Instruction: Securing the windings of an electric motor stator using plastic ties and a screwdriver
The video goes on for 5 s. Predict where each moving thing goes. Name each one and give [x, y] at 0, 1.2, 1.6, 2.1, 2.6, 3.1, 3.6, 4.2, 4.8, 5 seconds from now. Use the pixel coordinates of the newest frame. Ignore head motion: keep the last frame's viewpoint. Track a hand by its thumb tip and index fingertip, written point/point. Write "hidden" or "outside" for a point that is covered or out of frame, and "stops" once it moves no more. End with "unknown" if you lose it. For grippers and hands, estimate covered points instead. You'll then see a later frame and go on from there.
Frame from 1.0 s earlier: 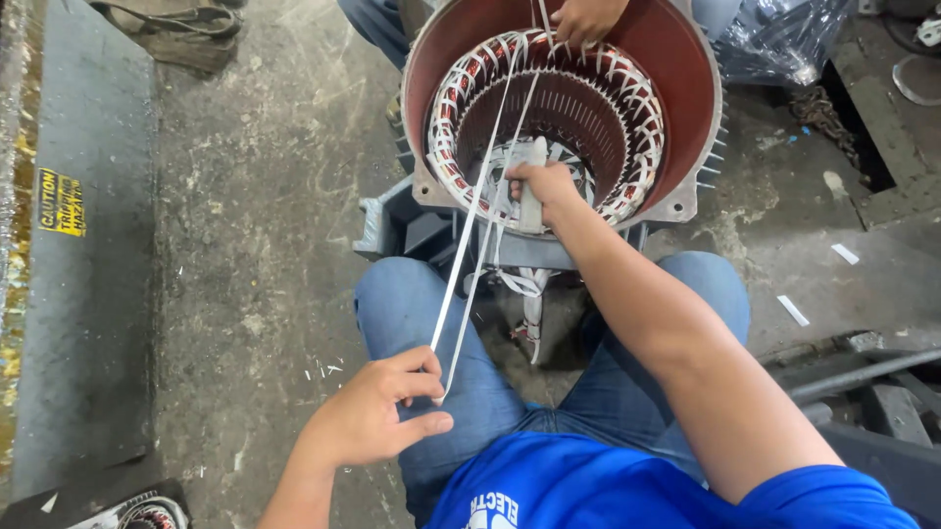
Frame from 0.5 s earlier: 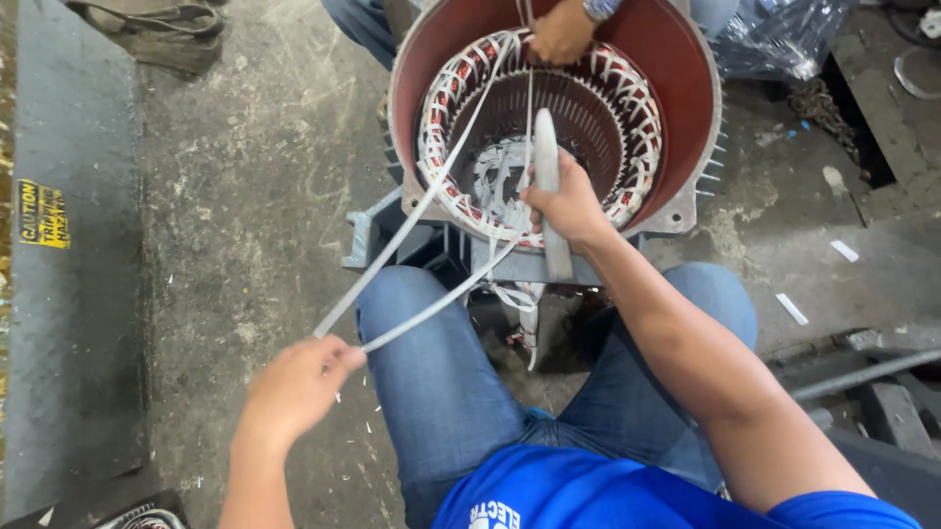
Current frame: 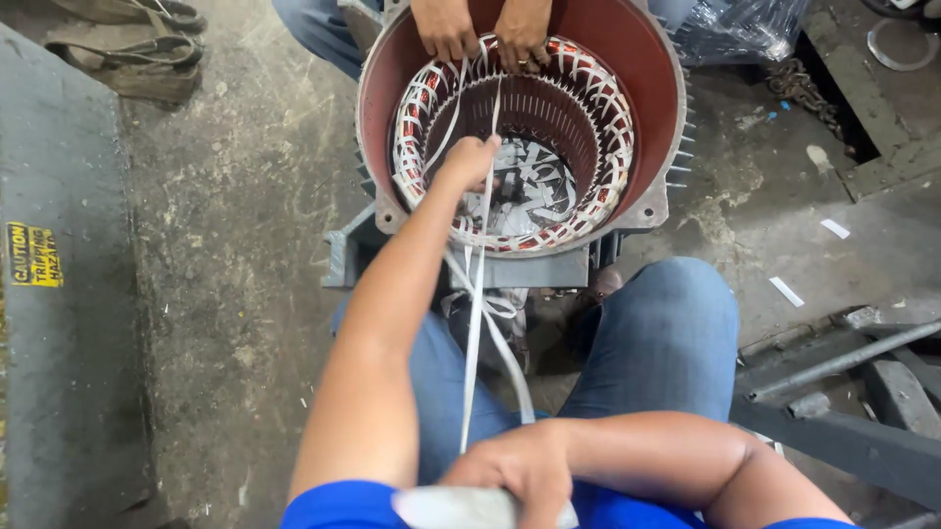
white lacing tape: [482, 250] [502, 172] [471, 188] [457, 195] [517, 167] [531, 251] [519, 279] [532, 285] stops
flat pointed white stick tool: [482, 508] [665, 259] [612, 235] [528, 171] [553, 182] [537, 200] [524, 225] [535, 236] [535, 235] [538, 229]
left hand: [495, 140]/[496, 163] [501, 117]/[505, 119] [476, 186]/[479, 193] [453, 181]/[450, 193] [522, 199]/[523, 214] [575, 311]/[541, 334] [557, 350]/[528, 384] [585, 375]/[554, 398] [593, 381]/[556, 399] [579, 373]/[552, 400]
right hand: outside [658, 261]/[626, 258] [612, 250]/[591, 227] [481, 189]/[473, 183] [526, 174]/[515, 167] [509, 206]/[511, 194] [513, 231]/[517, 223] [510, 241]/[527, 238] [508, 242]/[524, 238] [517, 243]/[527, 238]

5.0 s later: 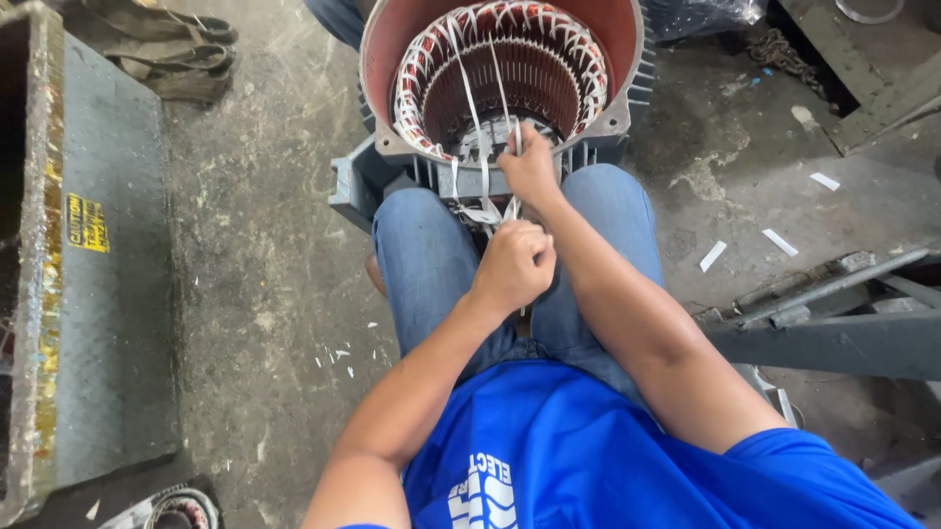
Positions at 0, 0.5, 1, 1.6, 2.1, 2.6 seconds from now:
white lacing tape: [516, 184] [514, 190] [513, 192] [520, 199] [529, 204] [525, 211]
flat pointed white stick tool: [519, 150] [523, 158] [526, 174] [530, 173] [529, 183] [528, 182]
left hand: [551, 244]/[528, 270] [543, 242]/[519, 273] [512, 234]/[499, 257] [559, 267]/[541, 286] [601, 285]/[553, 307] [580, 283]/[538, 307]
right hand: [502, 166]/[510, 158] [512, 167]/[518, 159] [513, 159]/[522, 156] [516, 161]/[523, 158] [507, 148]/[526, 150] [506, 154]/[527, 150]

